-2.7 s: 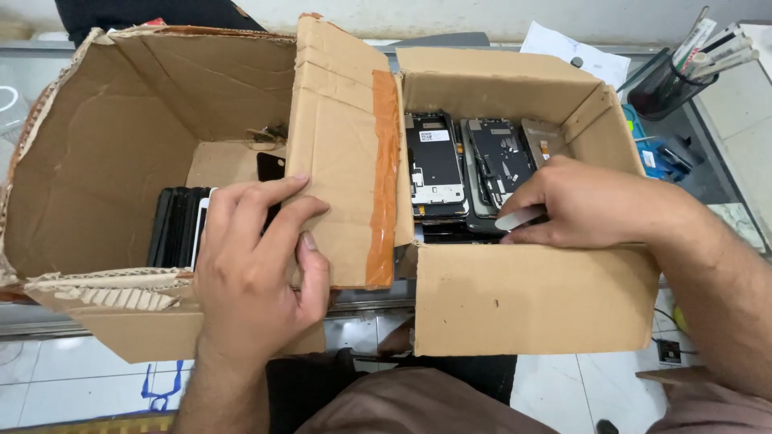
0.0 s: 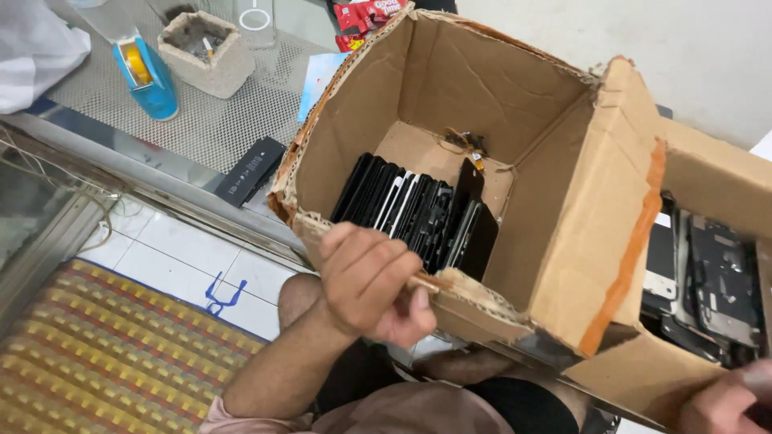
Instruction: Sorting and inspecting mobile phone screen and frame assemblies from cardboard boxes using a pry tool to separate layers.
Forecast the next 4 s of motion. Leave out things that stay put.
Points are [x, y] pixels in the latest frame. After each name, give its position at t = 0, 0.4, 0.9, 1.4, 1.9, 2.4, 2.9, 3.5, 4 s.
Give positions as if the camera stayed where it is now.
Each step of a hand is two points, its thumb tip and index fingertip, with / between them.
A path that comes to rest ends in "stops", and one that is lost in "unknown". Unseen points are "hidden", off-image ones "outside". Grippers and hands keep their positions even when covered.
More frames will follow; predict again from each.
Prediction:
flat metal pry tool: hidden [714, 365] [707, 374] [707, 384] [709, 383] [711, 382] outside outside outside
phone screen with silver backing: [464, 205] [465, 202] [465, 200] [465, 198] [490, 200] [510, 182] outside outside outside
left hand: [418, 294]/[416, 276] [507, 194]/[477, 183] [464, 178]/[455, 168] [469, 166]/[451, 171] [487, 146]/[483, 166] [477, 94]/[481, 105] outside outside outside

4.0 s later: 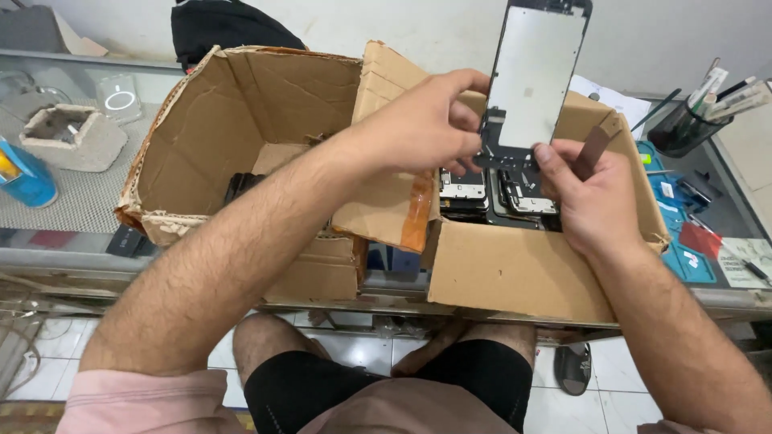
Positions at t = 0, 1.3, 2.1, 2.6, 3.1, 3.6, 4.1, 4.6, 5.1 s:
flat metal pry tool: [595, 147] hidden [514, 204] [580, 178] [546, 179] [536, 171] [477, 132] [482, 122] [482, 124]
phone screen with silver backing: [533, 82] [503, 106] [502, 117] [507, 138] [504, 133] [463, 84] [448, 92] stops
left hand: [479, 143]/[498, 94] [480, 134]/[496, 115] [469, 154]/[489, 128] [468, 172]/[488, 146] [467, 166]/[461, 149] [408, 118]/[419, 98] [406, 125]/[420, 107] [418, 122]/[423, 107] [420, 124]/[423, 109]
right hand: [541, 146]/[535, 153] [518, 169]/[532, 149] [498, 176]/[497, 166] [537, 164]/[526, 154] [497, 183]/[505, 175] [478, 176]/[484, 172] [439, 142]/[439, 139] [448, 129]/[450, 129] [447, 129]/[452, 133]

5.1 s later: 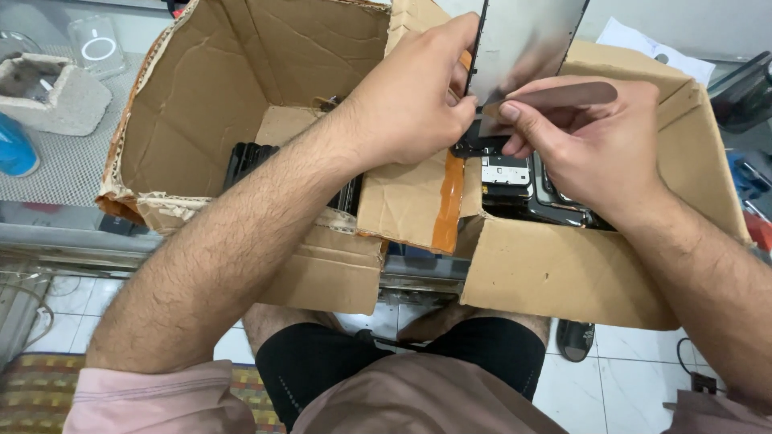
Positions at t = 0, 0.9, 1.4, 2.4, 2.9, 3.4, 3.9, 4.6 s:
flat metal pry tool: [551, 99] [557, 99] [555, 97] [559, 100] [548, 107] [551, 104] [551, 105] [633, 54]
phone screen with silver backing: [521, 58] [519, 63] [520, 64] [522, 69] [518, 70] [518, 69] [518, 70] [520, 75]
left hand: [469, 96]/[477, 76] [478, 100]/[505, 62] [472, 101]/[489, 69] [477, 104]/[493, 68] [474, 104]/[481, 75] [475, 103]/[488, 74] [474, 102]/[487, 75] [480, 103]/[507, 61]
right hand: [504, 102]/[508, 108] [507, 107]/[507, 106] [506, 105]/[508, 105] [507, 105]/[510, 112] [502, 107]/[508, 111] [505, 105]/[506, 114] [504, 104]/[505, 117] [572, 63]/[571, 64]

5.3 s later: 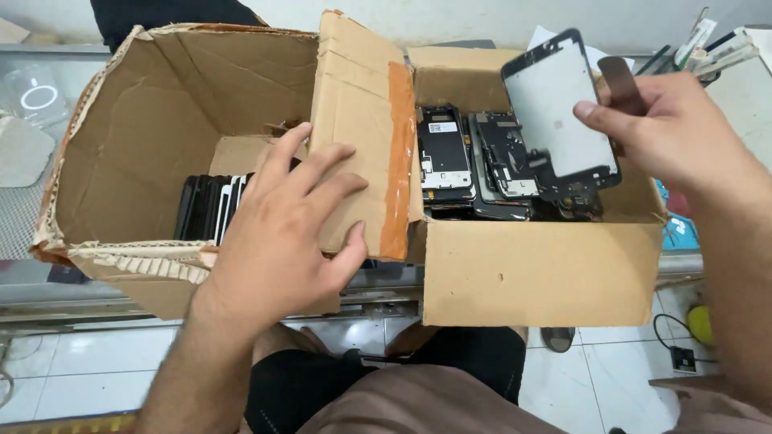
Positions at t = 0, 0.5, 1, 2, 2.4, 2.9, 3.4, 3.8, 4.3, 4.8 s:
flat metal pry tool: [622, 87] [546, 191] [544, 211] [579, 180] [543, 239] [525, 233] [510, 200] [454, 222] [464, 207] [420, 161]
phone screen with silver backing: [560, 117] [511, 198] [484, 211] [507, 174] [492, 225] [481, 235] hidden hidden hidden hidden
left hand: [362, 224]/[362, 187] [352, 217]/[360, 185] [354, 211]/[362, 179] [465, 206]/[462, 216] [460, 204]/[460, 215] [465, 217]/[471, 203] [277, 210]/[239, 175] [245, 116]/[257, 110] [293, 187]/[286, 183] [304, 183]/[296, 169]
right hand: [580, 104]/[595, 130] [548, 195]/[529, 198] [539, 214]/[528, 210] [544, 176]/[538, 171] [523, 226]/[526, 230] [526, 230]/[521, 238] [517, 219]/[526, 219] [459, 229]/[466, 204] [462, 212]/[467, 213] [463, 213]/[465, 206]

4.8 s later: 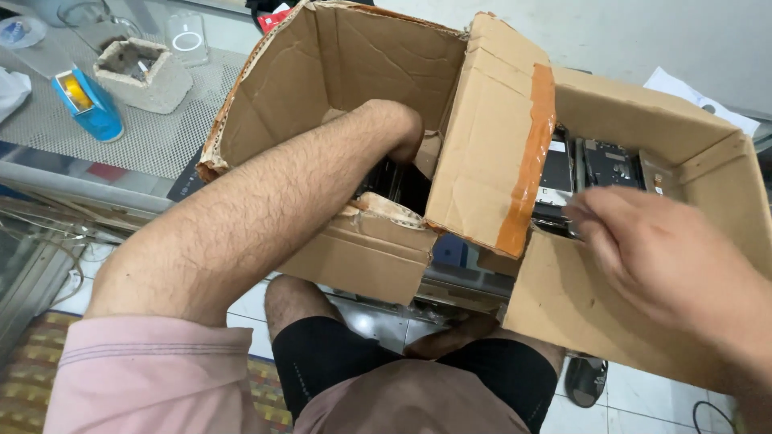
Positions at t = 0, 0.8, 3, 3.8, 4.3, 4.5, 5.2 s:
flat metal pry tool: [542, 163] [495, 83] hidden [683, 88] [720, 95] [708, 103] [693, 104]
phone screen with black backing: hidden [403, 175] [391, 129] [619, 106] [642, 81] [636, 89] [624, 85]
left hand: [403, 163]/[396, 149] [402, 152]/[378, 150] [362, 87]/[352, 95] [607, 180]/[594, 167] [584, 103]/[579, 60] [582, 122]/[590, 86] [574, 132]/[572, 142]
right hand: [581, 218]/[580, 214] [512, 97]/[517, 85] unknown

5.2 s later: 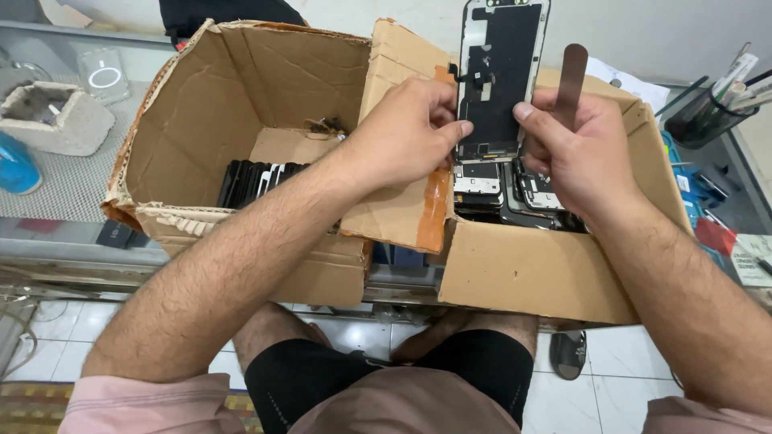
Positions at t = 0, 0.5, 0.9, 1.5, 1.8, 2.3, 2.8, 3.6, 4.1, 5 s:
flat metal pry tool: [571, 87] [563, 98] [541, 110] [549, 69] [598, 54] [499, 104] [469, 113] stops
phone screen with black backing: [497, 78] [495, 84] [491, 85] [479, 93] [475, 85] [471, 74] [470, 72] [473, 73] [475, 71] [470, 77]
left hand: [470, 126]/[471, 136] [467, 126]/[473, 110] [443, 110]/[459, 105] [440, 116]/[452, 100] [439, 114]/[441, 101] [436, 108]/[449, 88] [432, 109]/[423, 100] [430, 111]/[426, 103] [428, 111]/[426, 105] [442, 111]/[441, 100]
right hand: [519, 108]/[535, 111] [514, 114]/[520, 115] [499, 121]/[498, 128] [527, 93]/[516, 85] [558, 74]/[540, 71] [474, 114]/[449, 95] [446, 127]/[448, 126] [449, 127]/[451, 125] [448, 127]/[450, 127] [456, 126]/[450, 120]

